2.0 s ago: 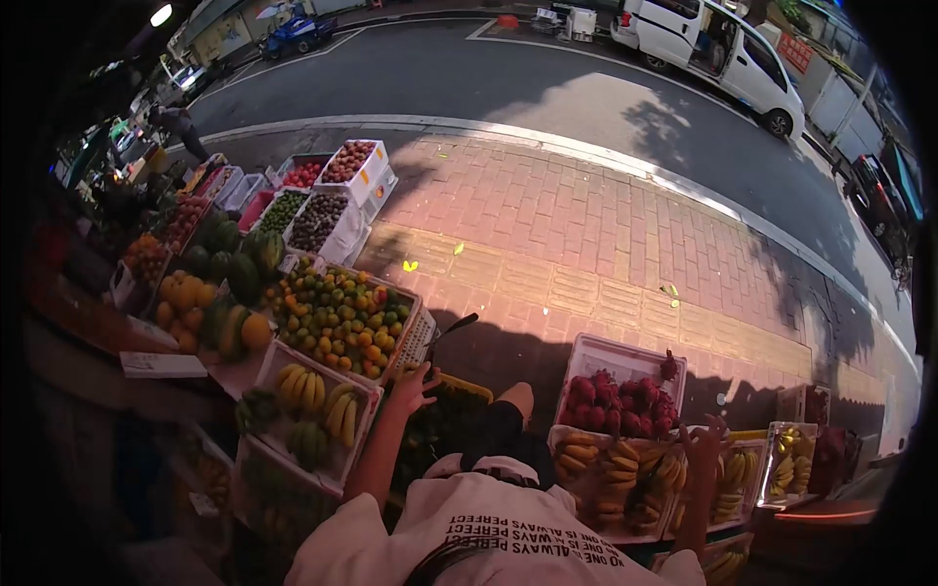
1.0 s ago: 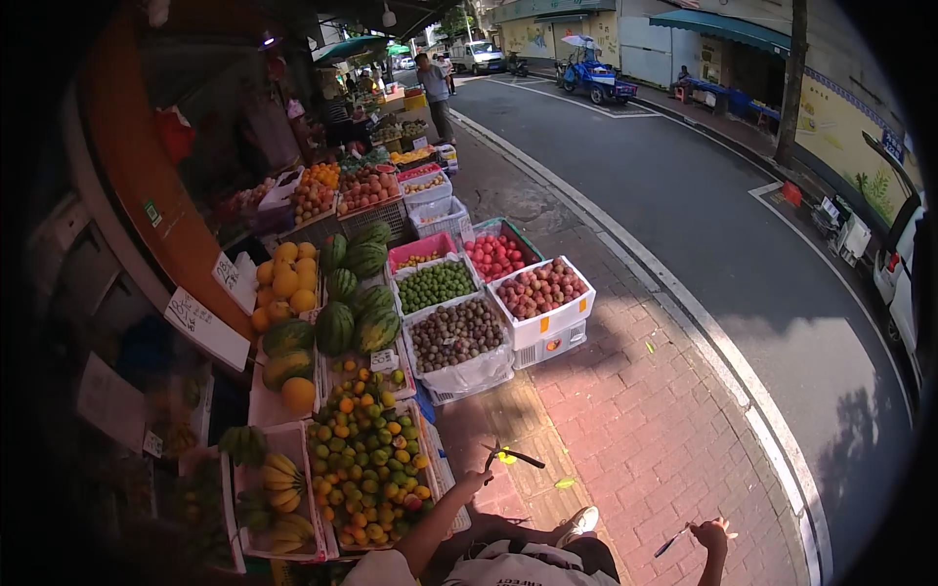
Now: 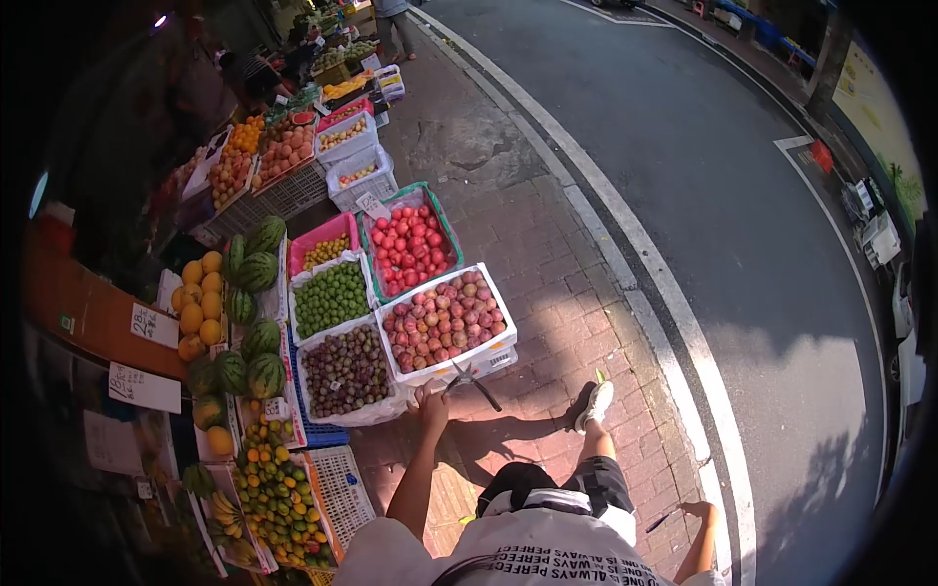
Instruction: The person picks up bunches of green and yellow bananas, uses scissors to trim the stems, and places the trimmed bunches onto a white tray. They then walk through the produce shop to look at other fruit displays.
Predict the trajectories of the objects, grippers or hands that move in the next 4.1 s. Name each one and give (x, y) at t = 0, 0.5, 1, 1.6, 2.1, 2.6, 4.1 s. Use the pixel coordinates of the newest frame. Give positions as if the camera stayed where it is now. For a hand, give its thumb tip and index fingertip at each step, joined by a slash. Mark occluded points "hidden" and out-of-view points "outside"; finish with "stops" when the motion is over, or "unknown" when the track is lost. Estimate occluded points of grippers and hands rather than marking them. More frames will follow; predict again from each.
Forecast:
black-handled scissors: (469, 378) (444, 273) (446, 160) (438, 62) (447, 34) (461, 11) outside
black-handled scissors: (663, 519) (685, 338) (627, 190) (556, 87) (532, 66) (524, 51) (461, 8)
left hand: (448, 397)/(442, 401) (446, 275)/(435, 274) (447, 162)/(440, 162) (439, 63)/(435, 62) (445, 35)/(443, 35) (458, 11)/(456, 11) outside
right hand: (678, 506)/(684, 515) (690, 328)/(691, 335) (632, 178)/(641, 189) (556, 86)/(566, 92) (530, 60)/(543, 68) (526, 46)/(535, 52) (467, 6)/(470, 7)

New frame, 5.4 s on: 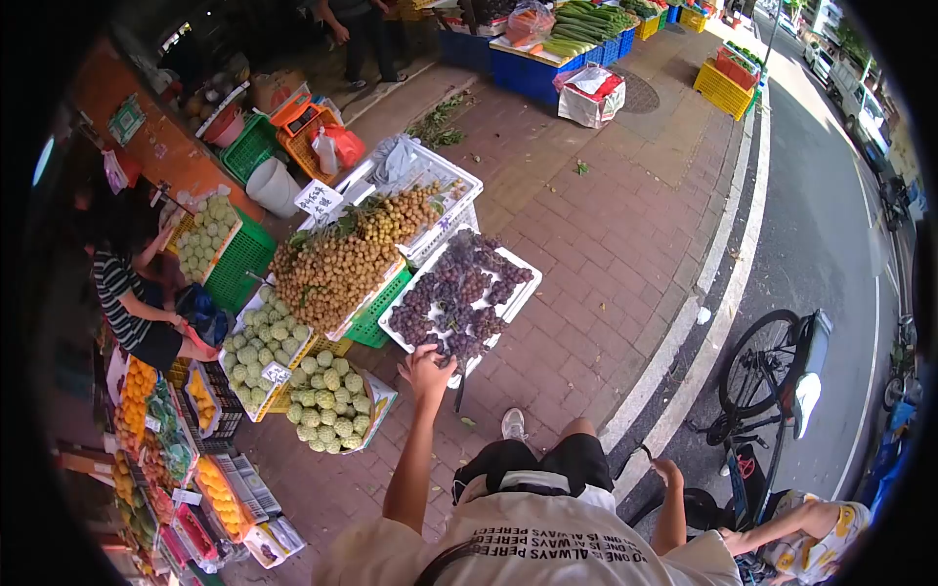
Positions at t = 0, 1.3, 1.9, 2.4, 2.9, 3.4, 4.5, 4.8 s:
black-handled scissors: (460, 382) (472, 189) (430, 145) hidden hidden hidden hidden hidden
black-handled scissors: (645, 453) (622, 182) (594, 118) (581, 106) (517, 107) (515, 197) (362, 558) (304, 577)
left hand: (452, 360)/(442, 363) (480, 191)/(476, 198) (427, 148)/(438, 158) (438, 188)/(451, 205) (610, 219)/(620, 224) (673, 258)/(670, 254) (573, 496)/(576, 482) outside
right hand: (648, 463)/(651, 467) (625, 173)/(634, 182) (599, 112)/(610, 118) (578, 98)/(588, 104) (518, 110)/(521, 111) (493, 192)/(499, 197) (333, 549)/(339, 541) (290, 575)/(291, 567)

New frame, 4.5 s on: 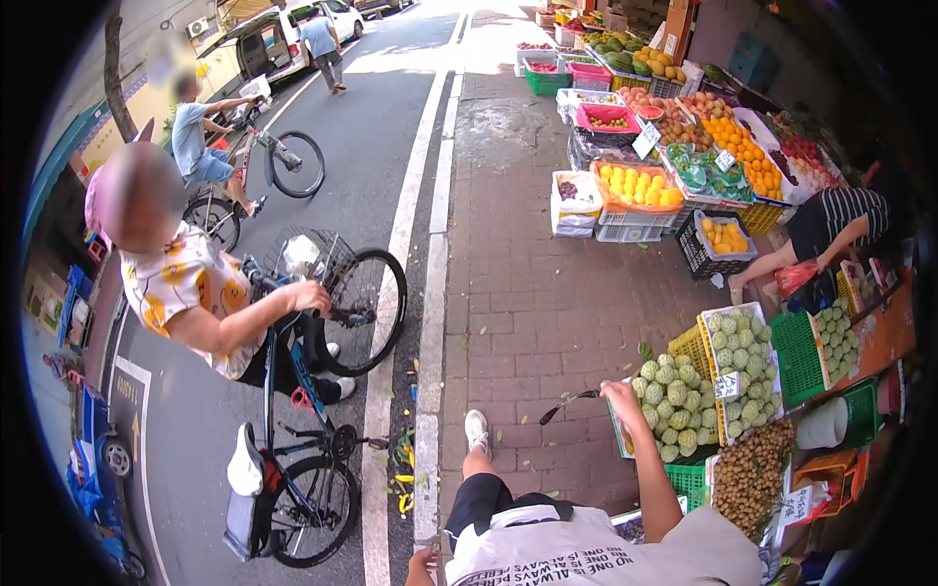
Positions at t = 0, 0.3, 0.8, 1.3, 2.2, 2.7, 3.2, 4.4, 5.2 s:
black-handled scissors: (569, 403) (579, 286) (526, 149) (529, 87) (494, 46) (501, 30) (503, 21) (546, 14) (590, 10)
left hand: (430, 545)/(438, 553) (402, 381)/(402, 391) (422, 240)/(426, 249) (432, 155)/(432, 161) (448, 80)/(450, 84) (446, 49)/(445, 52) (463, 42)/(463, 45) (501, 22)/(500, 24) outside
right hand: (602, 386)/(602, 397) (591, 271)/(597, 282) (548, 145)/(549, 154) (533, 83)/(537, 88) (502, 41)/(504, 45) (502, 27)/(504, 29) (509, 19)/(509, 21) (551, 11)/(550, 13) (589, 9)/(592, 9)

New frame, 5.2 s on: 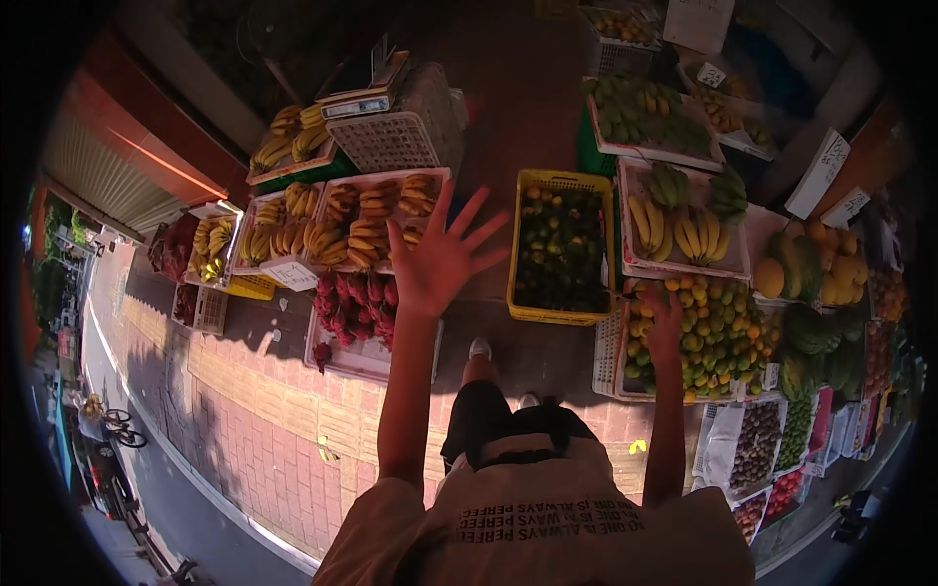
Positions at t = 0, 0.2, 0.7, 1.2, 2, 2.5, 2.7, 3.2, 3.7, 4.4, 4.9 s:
black-handled scissors: (623, 297) (590, 194) (559, 69) (552, 32) (545, 17) (536, 5) outside outside outside outside outside
left hand: (393, 218)/(456, 187) (419, 103)/(463, 92) (405, 63)/(433, 62) unknown
right hand: (647, 313)/(656, 288) (633, 210)/(619, 201) (594, 83)/(590, 85) (589, 36)/(581, 43) (572, 20)/(566, 25) (558, 9)/(552, 12) outside outside outside outside outside

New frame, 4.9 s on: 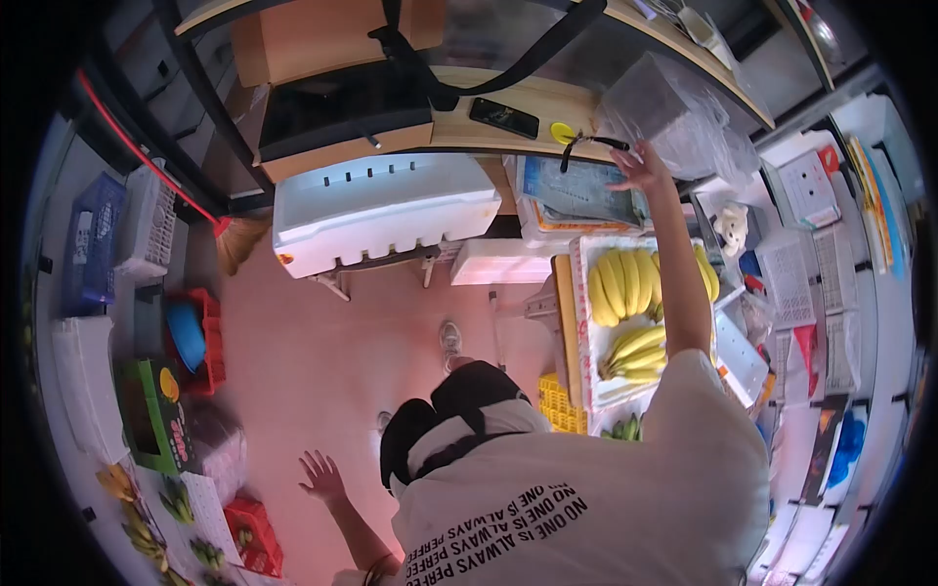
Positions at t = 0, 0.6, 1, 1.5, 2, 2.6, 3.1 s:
black-handled scissors: (589, 144) (578, 113) (578, 113) (578, 113) hidden hidden hidden
left hand: (296, 481)/(297, 457) (302, 475)/(296, 445) (270, 364)/(285, 345) (286, 400)/(294, 394) (488, 495)/(487, 491) outside outside
right hand: (635, 139)/(633, 144) (601, 126)/(600, 126) (546, 270)/(525, 269) (517, 424)/(534, 393) outside outside outside

